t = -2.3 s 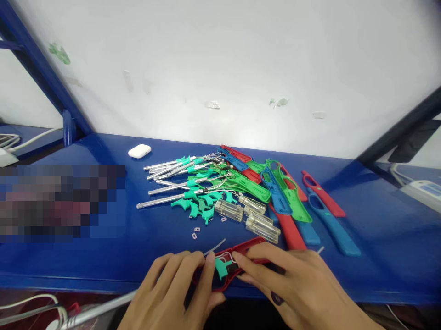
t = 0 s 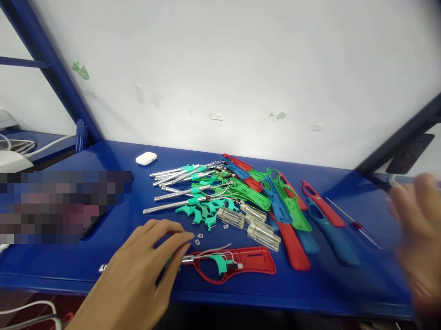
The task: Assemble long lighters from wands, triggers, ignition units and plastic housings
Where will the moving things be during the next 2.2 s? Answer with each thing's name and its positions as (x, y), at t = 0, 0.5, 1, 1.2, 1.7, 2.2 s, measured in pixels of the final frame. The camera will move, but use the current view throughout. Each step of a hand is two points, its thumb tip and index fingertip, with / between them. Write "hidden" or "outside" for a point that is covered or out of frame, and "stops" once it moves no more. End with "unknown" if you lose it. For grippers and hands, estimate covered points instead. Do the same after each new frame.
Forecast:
clear lighter fuel tank: (232, 218) (232, 218) (229, 217) (232, 216) (238, 245) (238, 245)
small metal clip: (201, 236) hidden hidden hidden (216, 235) (220, 236)
left hand: (186, 246)/(194, 236) (196, 229)/(200, 235) (198, 229)/(201, 239) (201, 226)/(205, 232) (210, 232)/(217, 235) (211, 240)/(220, 235)

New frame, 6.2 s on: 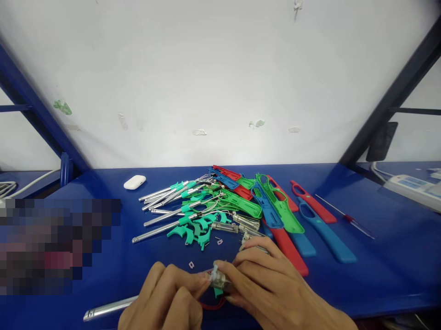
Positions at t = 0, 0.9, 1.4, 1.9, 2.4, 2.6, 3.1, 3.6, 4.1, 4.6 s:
red lighter housing with metal wand and green trigger: (205, 295) (207, 290) (208, 288) (204, 289) (209, 289) stops
clear lighter fuel tank: (222, 279) (238, 258) (248, 242) (235, 251) (236, 252) (245, 252) (242, 256) stops
small metal clip: (210, 273) (222, 254) (239, 228) (219, 242) (214, 244) (228, 253) (224, 261) (225, 263) hidden hidden
right hand: (232, 288)/(209, 267) (246, 264)/(234, 260) (252, 252)/(243, 248) (243, 261)/(227, 256) (243, 259)/(229, 250) (252, 249)/(244, 256) (248, 255)/(243, 263) (250, 253)/(244, 262) (249, 253)/(241, 261) (248, 255)/(240, 262)

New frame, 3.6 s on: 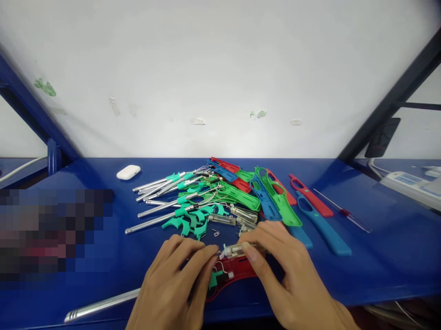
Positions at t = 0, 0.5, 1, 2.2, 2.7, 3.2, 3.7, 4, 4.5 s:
clear lighter fuel tank: (239, 249) (238, 249) (237, 250) (236, 254) (236, 253) (238, 253) (238, 251) (243, 256) (245, 259)
left hand: (205, 259)/(220, 252) (205, 258)/(219, 255) (202, 259)/(218, 253) (201, 262)/(216, 257) (202, 262)/(214, 256) (208, 264)/(219, 255) (208, 264)/(218, 253) (204, 278)/(213, 259) (204, 278)/(213, 262)
right hand: (248, 246)/(242, 255) (247, 246)/(239, 254) (246, 248)/(238, 255) (247, 252)/(235, 255) (246, 250)/(235, 254) (246, 250)/(240, 257) (247, 248)/(234, 242) (249, 249)/(242, 252) (253, 259)/(240, 256)

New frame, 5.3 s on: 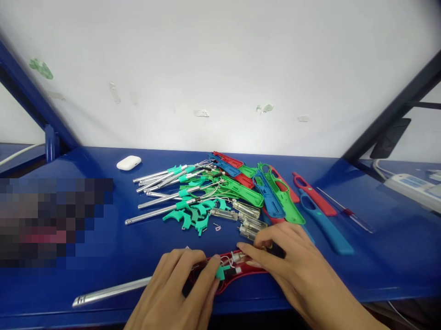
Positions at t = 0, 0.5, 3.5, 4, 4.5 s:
clear lighter fuel tank: (247, 258) (247, 258) (255, 253) (255, 253) hidden
red plastic housing cover: (274, 219) hidden hidden (266, 248) (239, 268)
right hand: (257, 257)/(236, 251) (249, 268)/(238, 260) unknown

